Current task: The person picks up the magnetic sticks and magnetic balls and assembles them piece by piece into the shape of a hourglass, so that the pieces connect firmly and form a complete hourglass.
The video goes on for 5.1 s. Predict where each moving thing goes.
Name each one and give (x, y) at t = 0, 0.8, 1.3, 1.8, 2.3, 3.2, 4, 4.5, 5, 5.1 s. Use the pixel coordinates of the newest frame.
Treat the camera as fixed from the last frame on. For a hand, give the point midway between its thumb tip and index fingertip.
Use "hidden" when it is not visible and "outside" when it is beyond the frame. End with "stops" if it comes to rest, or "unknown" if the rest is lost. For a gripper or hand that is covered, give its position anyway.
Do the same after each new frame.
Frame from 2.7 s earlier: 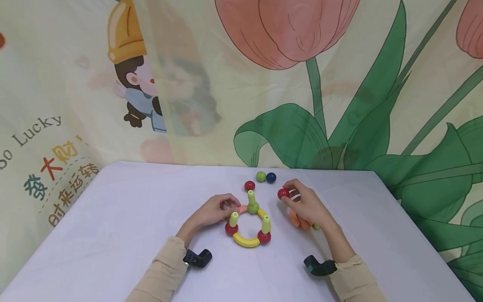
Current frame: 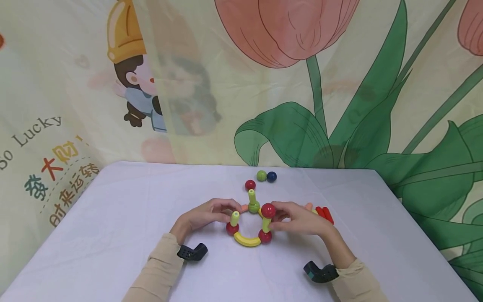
red magnetic ball: (268, 211) (251, 211) stops
light green magnetic stick: (266, 225) (257, 225) (257, 226) (257, 226) (257, 226) (257, 226) (257, 226) (257, 225) stops
left hand: (235, 217) (239, 222) (239, 221) (240, 222) (240, 222) (240, 221) (243, 209) stops
right hand: (265, 223) (255, 227) (257, 210) (248, 201) (249, 206) (251, 212) (283, 202) (310, 200) (322, 209) (322, 211)

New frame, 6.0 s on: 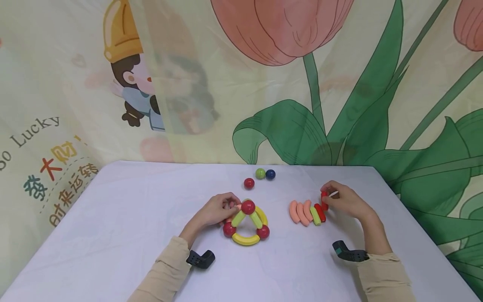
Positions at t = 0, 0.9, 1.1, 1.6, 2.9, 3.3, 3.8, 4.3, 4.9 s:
red magnetic stick: (325, 200) (309, 191) (304, 191) (291, 189) (258, 193) (258, 195) (256, 197) (254, 196) (253, 195)
light green magnetic stick: (238, 218) (238, 218) (238, 218) (238, 218) (238, 218) (238, 222) (238, 226) (241, 228) (241, 228)
right hand: (321, 196) (308, 187) (304, 186) (293, 185) (261, 190) (272, 188) (300, 199) (308, 203) (318, 211)

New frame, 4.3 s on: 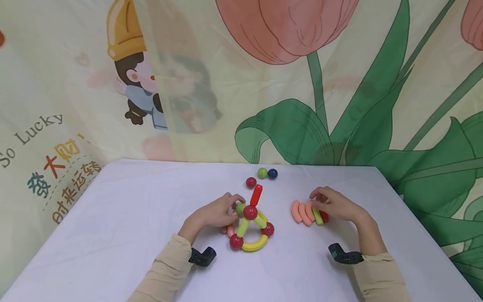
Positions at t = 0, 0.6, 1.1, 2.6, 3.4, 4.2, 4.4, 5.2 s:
red magnetic stick: (325, 216) (326, 218) (327, 219) (305, 195) (284, 190) (266, 194) (262, 196) (262, 196)
light green magnetic stick: (243, 227) (243, 227) (254, 230) stops
left hand: (240, 211) (244, 213) (241, 219) (239, 224) (239, 224) (239, 225) (239, 225) (243, 220)
right hand: (311, 203) (320, 211) (322, 213) (306, 188) (288, 184) (271, 189) (268, 190) (263, 192)

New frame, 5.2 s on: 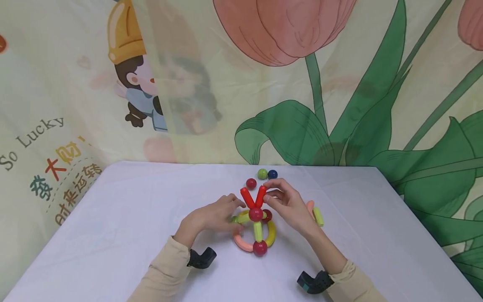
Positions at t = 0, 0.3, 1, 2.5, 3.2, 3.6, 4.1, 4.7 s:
red magnetic ball: (251, 184) (251, 184) (251, 184) (251, 185) (254, 185) (257, 177) stops
left hand: (243, 221) (259, 218) (267, 217) (259, 217) stops
right hand: (262, 193) (262, 193) (263, 192) (251, 191) (249, 188) (253, 178) (255, 175) (254, 174)

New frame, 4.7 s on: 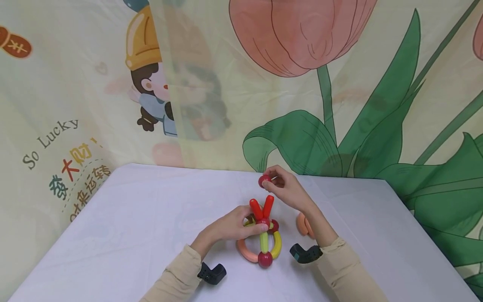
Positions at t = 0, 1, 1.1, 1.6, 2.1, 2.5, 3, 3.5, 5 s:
red magnetic ball: (264, 181) (254, 188) (253, 188) (250, 194) stops
right hand: (262, 181) (252, 189) (252, 190) (248, 195) (249, 194) (257, 187) (272, 179) (276, 180) (277, 187)

